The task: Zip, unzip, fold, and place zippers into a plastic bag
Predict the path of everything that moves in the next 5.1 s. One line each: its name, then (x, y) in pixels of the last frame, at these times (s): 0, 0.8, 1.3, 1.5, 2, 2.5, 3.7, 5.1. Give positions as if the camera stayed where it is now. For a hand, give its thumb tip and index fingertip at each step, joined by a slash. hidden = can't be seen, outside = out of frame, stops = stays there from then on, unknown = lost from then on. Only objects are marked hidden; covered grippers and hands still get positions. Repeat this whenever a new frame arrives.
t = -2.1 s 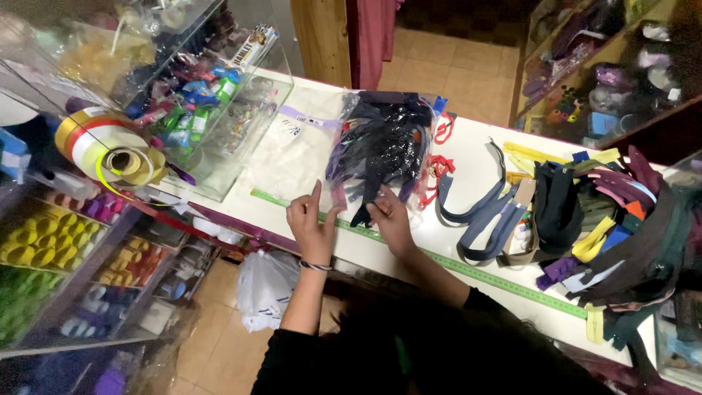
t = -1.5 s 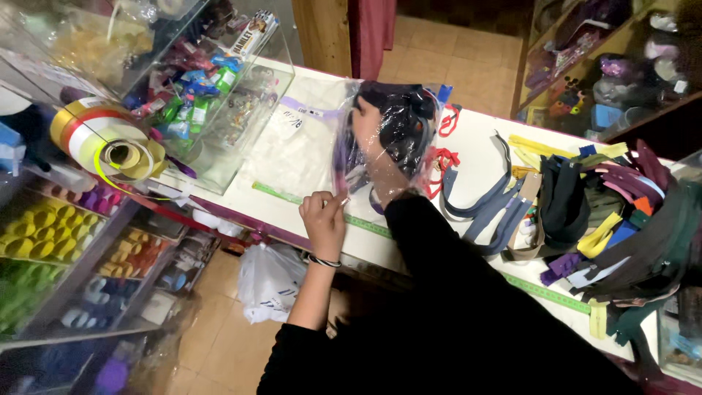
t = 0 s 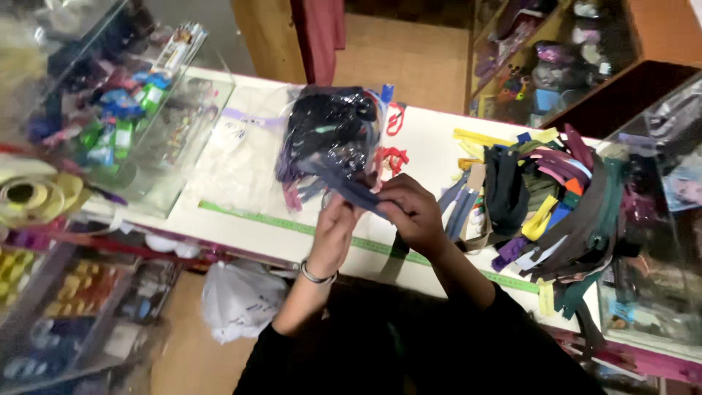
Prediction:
blue-grey zipper: (349, 189) (305, 242) (383, 263) (374, 259) (375, 257) (364, 260) (296, 221) (301, 235)
left hand: (357, 207)/(364, 179) (231, 236)/(234, 236) (299, 249)/(300, 242) (302, 254)/(305, 252) (302, 258)/(306, 256) (286, 243)/(285, 229) (321, 240)/(315, 230) (228, 216)/(225, 219)
right hand: (381, 197)/(382, 194) (384, 243)/(376, 225) (298, 248)/(303, 239) (298, 248)/(303, 242) (298, 249)/(307, 243) (289, 247)/(292, 253) (315, 231)/(318, 239) (401, 266)/(404, 262)

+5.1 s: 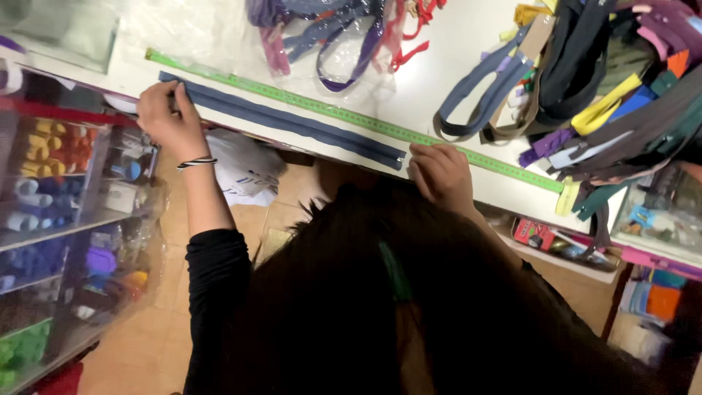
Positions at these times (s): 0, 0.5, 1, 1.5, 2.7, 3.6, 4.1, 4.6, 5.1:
blue-grey zipper: (283, 118) (275, 120) (264, 115) (263, 108) (288, 97) outside hidden hidden hidden
blue-grey zipper: (466, 110) (466, 110) (466, 110) (466, 110) (466, 110) (466, 110) (466, 110) (462, 103) (447, 128)
left hand: (181, 83)/(179, 87) (171, 91)/(173, 85) (151, 81)/(154, 74) (153, 75)/(153, 66) (296, 153)/(302, 151) (293, 148)/(279, 127) (311, 120)/(284, 99) (416, 137)/(426, 127) (433, 141)/(438, 134)
right hand: (409, 165)/(412, 160) (382, 178)/(381, 170) (372, 169)/(371, 164) (377, 161)/(378, 159) (317, 155)/(322, 148) outside (286, 55)/(276, 1) (453, 131)/(479, 117) (477, 137)/(473, 123)

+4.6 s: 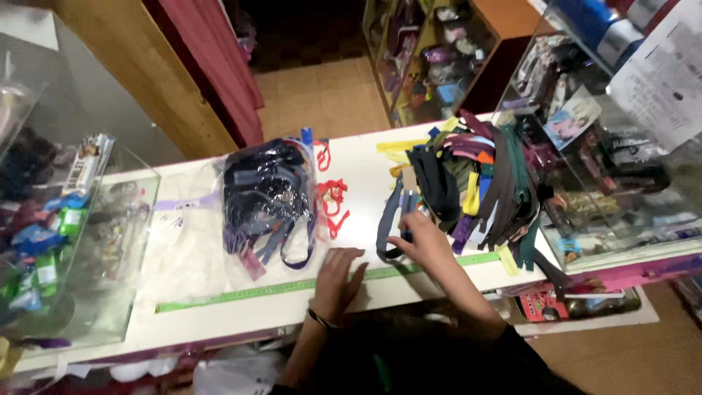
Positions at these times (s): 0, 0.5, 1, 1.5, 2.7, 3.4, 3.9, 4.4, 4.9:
blue-grey zipper: (388, 228) (386, 247) (338, 273) (285, 287) (352, 277) (259, 295) (258, 293) (260, 296) (270, 309)
left hand: (360, 260)/(360, 250) (373, 257)/(372, 251) (276, 313)/(272, 303) (202, 317)/(203, 322) (285, 305)/(281, 304) (197, 308)/(177, 310) (315, 305)/(298, 291) (303, 308)/(302, 305) (171, 327)/(177, 328)
right hand: (386, 246)/(396, 230) (404, 242)/(393, 235) (415, 243)/(403, 233) (357, 278)/(355, 262) (279, 308)/(294, 317) (334, 288)/(341, 298) (313, 305)/(311, 294) (316, 315)/(322, 307) (350, 290)/(349, 290)

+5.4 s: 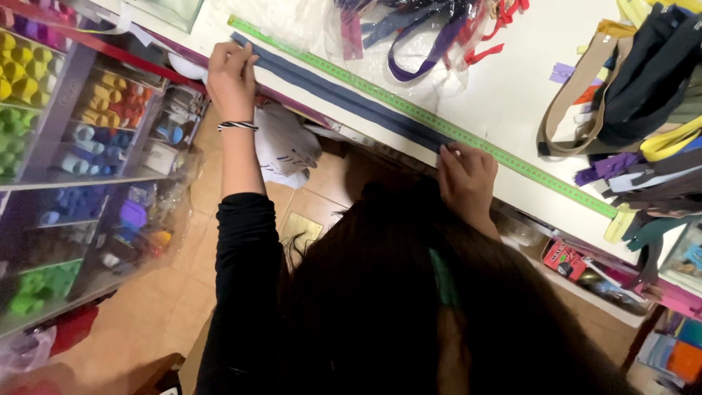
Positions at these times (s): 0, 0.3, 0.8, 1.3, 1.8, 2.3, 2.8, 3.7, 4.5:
blue-grey zipper: (342, 97) (337, 91) (337, 95) (394, 67) (407, 75) outside hidden hidden hidden
black zipper: (649, 79) (649, 79) (649, 79) (649, 79) (649, 79) (649, 79) (649, 79) (629, 100) (506, 117)
left hand: (247, 50)/(248, 55) (240, 39)/(240, 36) (261, 64)/(246, 52) (355, 137)/(352, 138) (385, 125)/(388, 118) (394, 136)/(397, 108) (395, 133)/(401, 117) (508, 149)/(519, 146) (502, 119)/(529, 91)
right hand: (440, 158)/(441, 147) (437, 158)/(434, 149) (429, 155)/(433, 154) (404, 153)/(410, 142) (383, 130)/(387, 122) outside outside (628, 142)/(620, 118) (583, 96)/(568, 84)

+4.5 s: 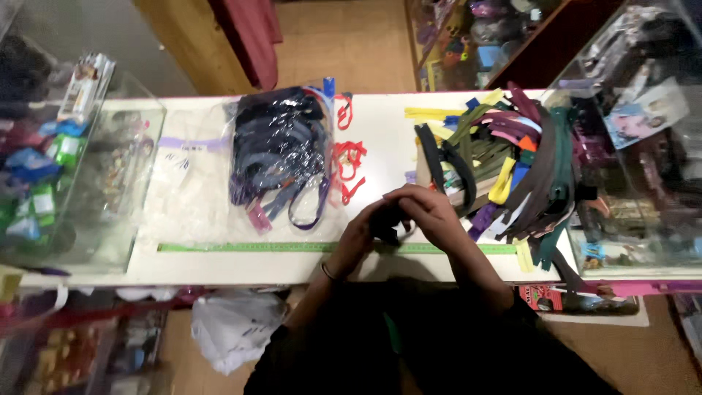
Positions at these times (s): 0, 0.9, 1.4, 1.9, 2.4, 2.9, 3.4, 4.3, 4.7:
black zipper: (386, 219) (281, 257) (287, 254) (250, 289) (255, 285) (319, 250) (355, 254) (250, 249) (246, 260)
left hand: (374, 227)/(387, 200) (195, 299)/(201, 302) (199, 305)/(198, 303) (244, 305)/(237, 298) (179, 299)/(190, 305) (231, 267)/(231, 267) (263, 275)/(261, 279) (170, 260)/(158, 262) (288, 266)/(276, 257)
right hand: (408, 194)/(397, 191) (352, 233)/(350, 223) (382, 217)/(371, 216) (279, 324)/(250, 299) (305, 301)/(305, 294) (322, 254)/(318, 250) (268, 282)/(278, 277) (303, 253)/(307, 261) (291, 265)/(284, 251)

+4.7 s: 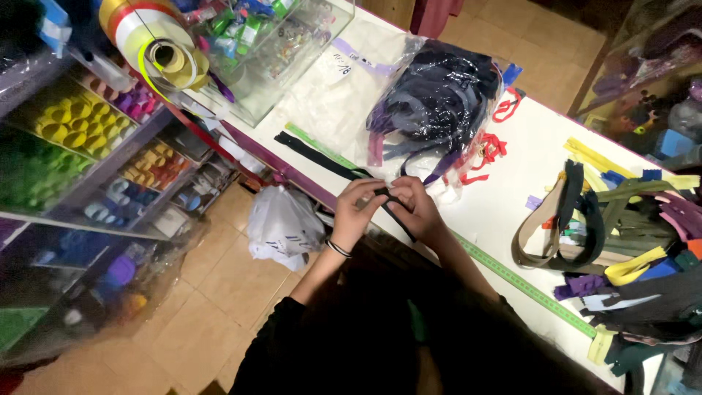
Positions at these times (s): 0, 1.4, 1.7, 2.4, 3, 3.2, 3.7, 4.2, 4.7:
black zipper: (353, 176) (344, 177) (353, 182) (362, 178) (391, 166) (411, 171) (423, 177) (437, 81) hidden
left hand: (392, 201)/(388, 187) (276, 134)/(273, 139) (287, 146)/(285, 141) (291, 138)/(296, 133) (335, 171)/(334, 166) (376, 200)/(370, 198) (393, 196)/(406, 186) (401, 196)/(397, 173) (404, 195)/(397, 172)
right hand: (392, 203)/(393, 187) (409, 218)/(420, 218) (421, 236)/(426, 231) (437, 245)/(438, 240) (408, 227)/(414, 206) (392, 215)/(393, 208) (409, 194)/(409, 194) (427, 82)/(439, 73) (402, 150)/(428, 111)

